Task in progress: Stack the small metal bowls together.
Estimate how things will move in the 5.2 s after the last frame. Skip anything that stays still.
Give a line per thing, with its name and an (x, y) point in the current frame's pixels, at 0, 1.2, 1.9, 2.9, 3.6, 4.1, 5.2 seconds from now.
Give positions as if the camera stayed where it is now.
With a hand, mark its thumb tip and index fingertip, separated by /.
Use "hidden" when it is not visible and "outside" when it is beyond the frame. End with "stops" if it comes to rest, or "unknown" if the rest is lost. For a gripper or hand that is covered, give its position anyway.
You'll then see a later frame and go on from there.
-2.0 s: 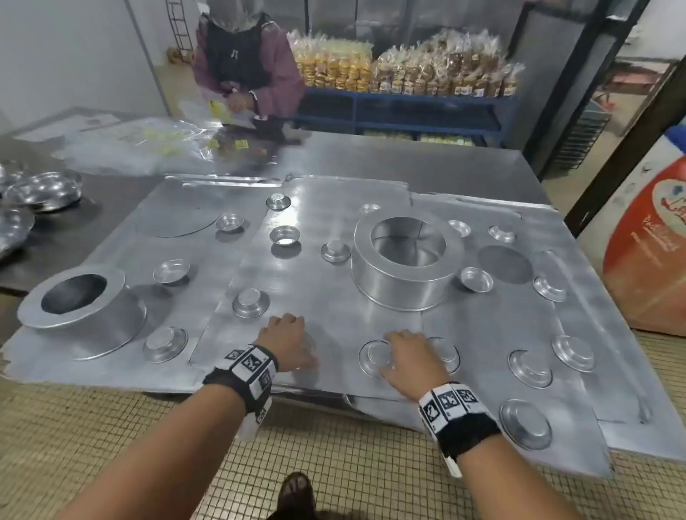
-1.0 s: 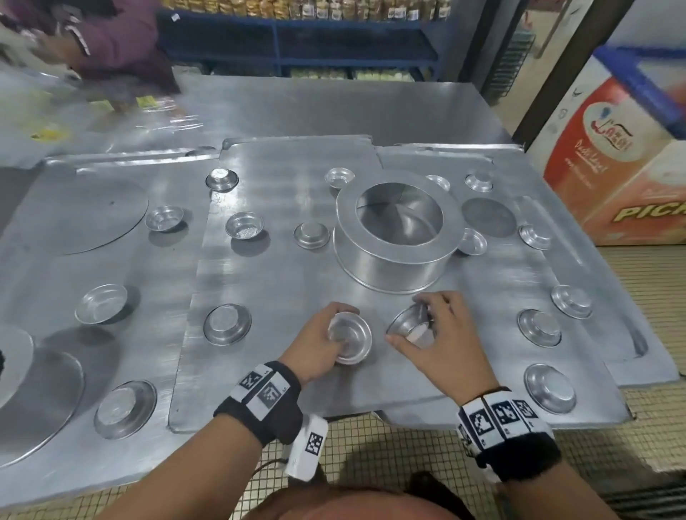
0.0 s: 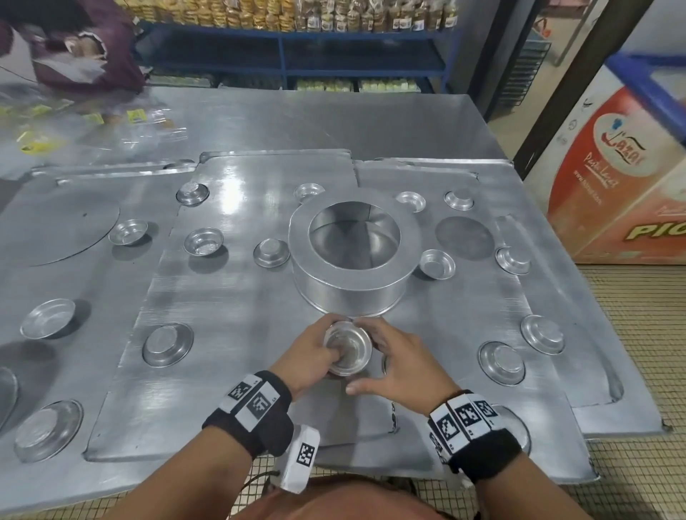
small metal bowl: (347, 348) (366, 365) (413, 364) (444, 377) (446, 374) (451, 365) (464, 355)
small metal bowl: hidden (383, 342) (412, 363) (443, 376) hidden hidden hidden
small metal bowl: (513, 429) (513, 429) (513, 429) (516, 394) (453, 366) (454, 365) hidden
small metal bowl: (501, 362) (501, 362) (501, 362) (501, 362) (501, 362) (496, 358) (460, 350)
left hand: (343, 353)/(356, 328) (380, 326)/(380, 334) (406, 355)/(428, 348) (440, 368)/(461, 363) (453, 368)/(458, 355) (452, 365)/(464, 350) (461, 354)/(463, 337)
right hand: (345, 390)/(350, 323) (379, 368)/(401, 334) (454, 407)/(462, 364) (494, 408)/(521, 359) (454, 398)/(470, 349) (487, 372)/(506, 345) (485, 380)/(484, 328)

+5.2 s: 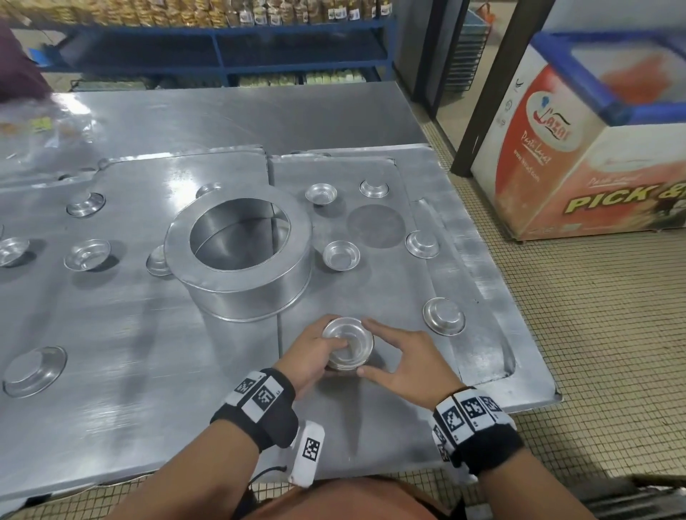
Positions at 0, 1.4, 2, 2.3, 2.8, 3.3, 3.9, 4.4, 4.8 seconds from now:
small metal bowl: (346, 347) (290, 357) (200, 362) (147, 380) (5, 443) outside outside outside outside
small metal bowl: (444, 315) (306, 322) (199, 355) (147, 378) (5, 441) outside hidden hidden hidden
small metal bowl: (33, 371) (33, 371) (33, 371) (33, 371) (33, 371) (21, 374) outside outside outside
left hand: (348, 346)/(353, 328) (283, 317)/(299, 325) (208, 357)/(215, 337) (146, 381)/(151, 362) (6, 445)/(4, 420) outside outside outside outside
right hand: (358, 371)/(361, 317) (300, 348)/(316, 299) (197, 387)/(207, 334) (172, 391)/(151, 342) (59, 386)/(60, 353) (14, 398)/(26, 356) outside outside outside

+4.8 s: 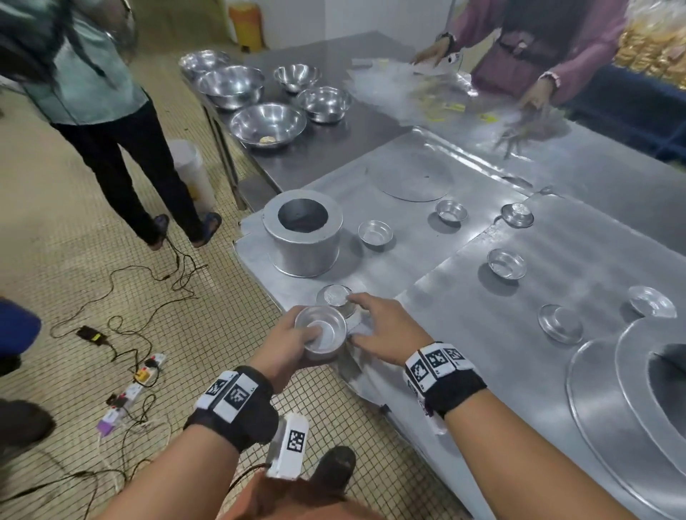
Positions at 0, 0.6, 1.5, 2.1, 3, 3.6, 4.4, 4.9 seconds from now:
small metal bowl: (320, 330) (288, 332) (332, 322) (336, 300) (322, 287) (380, 302) (431, 318) (410, 291)
small metal bowl: (320, 327) (288, 329) hidden hidden hidden hidden hidden hidden
small metal bowl: (338, 299) (332, 300) (331, 301) (337, 299) (324, 289) hidden hidden hidden
small metal bowl: (374, 234) (374, 234) (374, 234) (374, 234) (369, 231) (398, 285) (430, 315) (410, 291)
left hand: (319, 335)/(325, 318) (287, 334)/(292, 316) (336, 308)/(343, 299) (336, 305)/(341, 288) (323, 289)/(326, 275) (386, 261)/(399, 276) (428, 316)/(438, 305) (406, 290)/(415, 280)
right hand: (350, 337)/(346, 297) (324, 314)/(337, 288) (337, 322)/(348, 287) (373, 303)/(364, 274) (358, 247)/(376, 228) (387, 309)/(401, 258) (456, 341)/(470, 277) (477, 266)/(506, 250)

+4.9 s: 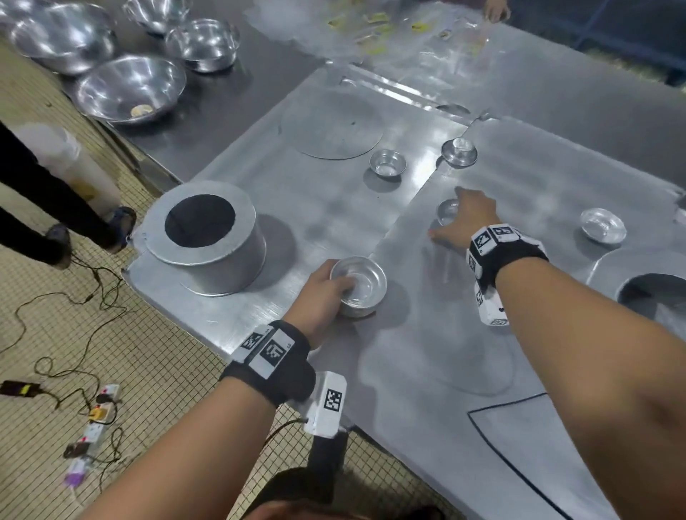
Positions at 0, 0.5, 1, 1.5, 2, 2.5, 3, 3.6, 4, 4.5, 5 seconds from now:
small metal bowl: (358, 285) (356, 282) (376, 295) (416, 294) (419, 287) (400, 290) (402, 273) (376, 257) (370, 238) (367, 238) (398, 284)
small metal bowl: (450, 212) (433, 223) (404, 280) (419, 289) (423, 284) (405, 286) (406, 269) hidden hidden hidden hidden
small metal bowl: (519, 270) (519, 270) (519, 270) (519, 270) (519, 270) (505, 261) (484, 243) (391, 221) (371, 228) (367, 231) hidden
left hand: (353, 286)/(361, 270) (350, 281)/(358, 271) (389, 259)/(389, 268) (415, 292)/(427, 280) (415, 283)/(432, 273) (396, 294)/(412, 277) (394, 276)/(410, 266) (377, 218)/(396, 234) (369, 235)/(380, 225) (362, 235)/(374, 224) (387, 279)/(406, 274)
right hand: (427, 230)/(455, 202) (410, 250)/(429, 215) (382, 324)/(399, 252) (390, 339)/(421, 262) (447, 327)/(466, 256) (505, 268)/(526, 261) (466, 253)/(499, 229) (373, 239)/(412, 215) (368, 254)/(394, 224) (364, 255)/(388, 217) (419, 291)/(412, 274)

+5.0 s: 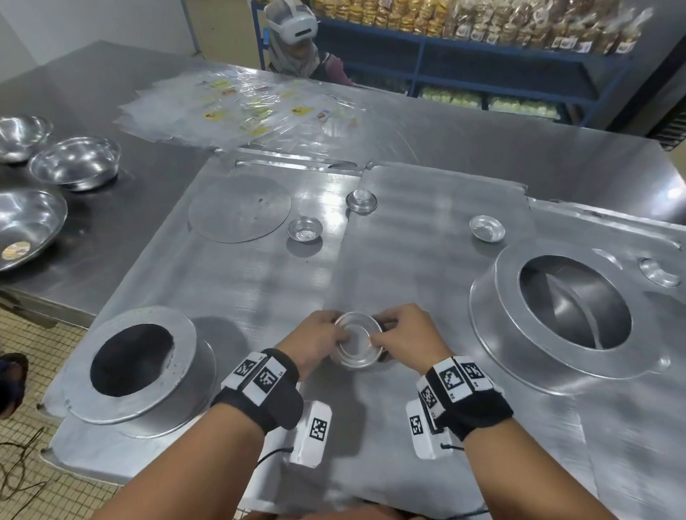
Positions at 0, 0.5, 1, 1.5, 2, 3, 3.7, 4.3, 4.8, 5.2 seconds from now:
small metal bowl: (356, 340) (398, 381) (402, 392) stops
small metal bowl: (304, 229) (304, 229) (304, 229) (304, 229) (313, 227) (319, 240) (323, 279) (359, 273) (369, 266) (365, 259)
small metal bowl: (361, 201) (361, 201) (361, 201) (361, 201) (361, 201) (361, 219) (349, 227) (359, 255) (368, 263) (365, 256)
left hand: (346, 340)/(359, 329) (382, 392)/(388, 380) (386, 400)/(393, 387) (368, 304)/(362, 290) (323, 235)/(304, 207) (336, 251)/(324, 226) (315, 283)/(322, 262) (353, 263)/(363, 250) (360, 270)/(377, 248) (354, 262)/(372, 241)
right hand: (377, 341)/(366, 327) (414, 385)/(411, 377) (419, 397)/(418, 389) (400, 313)/(409, 305) (365, 225)/(375, 211) (350, 228)/(368, 201) (334, 238)/(356, 208) (360, 276)/(376, 246) (421, 261)/(430, 241) (455, 239)/(478, 223)

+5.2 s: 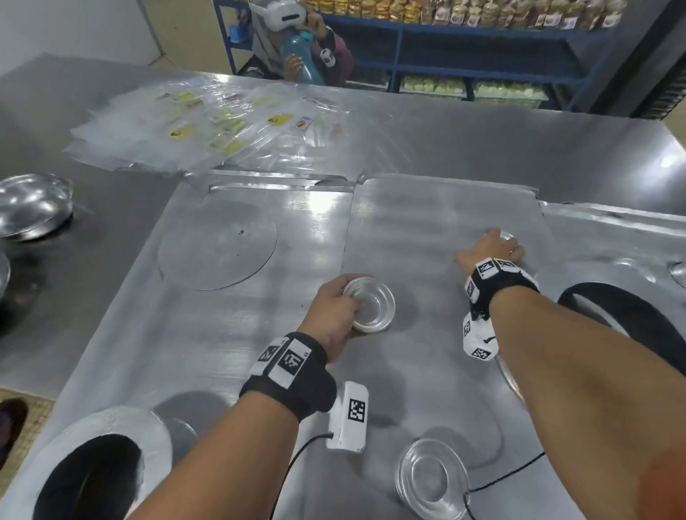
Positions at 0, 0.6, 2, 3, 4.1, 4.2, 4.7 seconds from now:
small metal bowl: (369, 305) (344, 317) outside outside outside outside outside
small metal bowl: (369, 303) (345, 317) hidden hidden hidden hidden hidden
small metal bowl: (503, 240) (469, 248) (589, 510) outside outside outside hidden
left hand: (356, 314)/(375, 286) (337, 327)/(352, 297) outside/(616, 504) outside outside outside outside
right hand: (466, 262)/(490, 241) (458, 250)/(484, 239) outside/(630, 504) outside outside outside outside

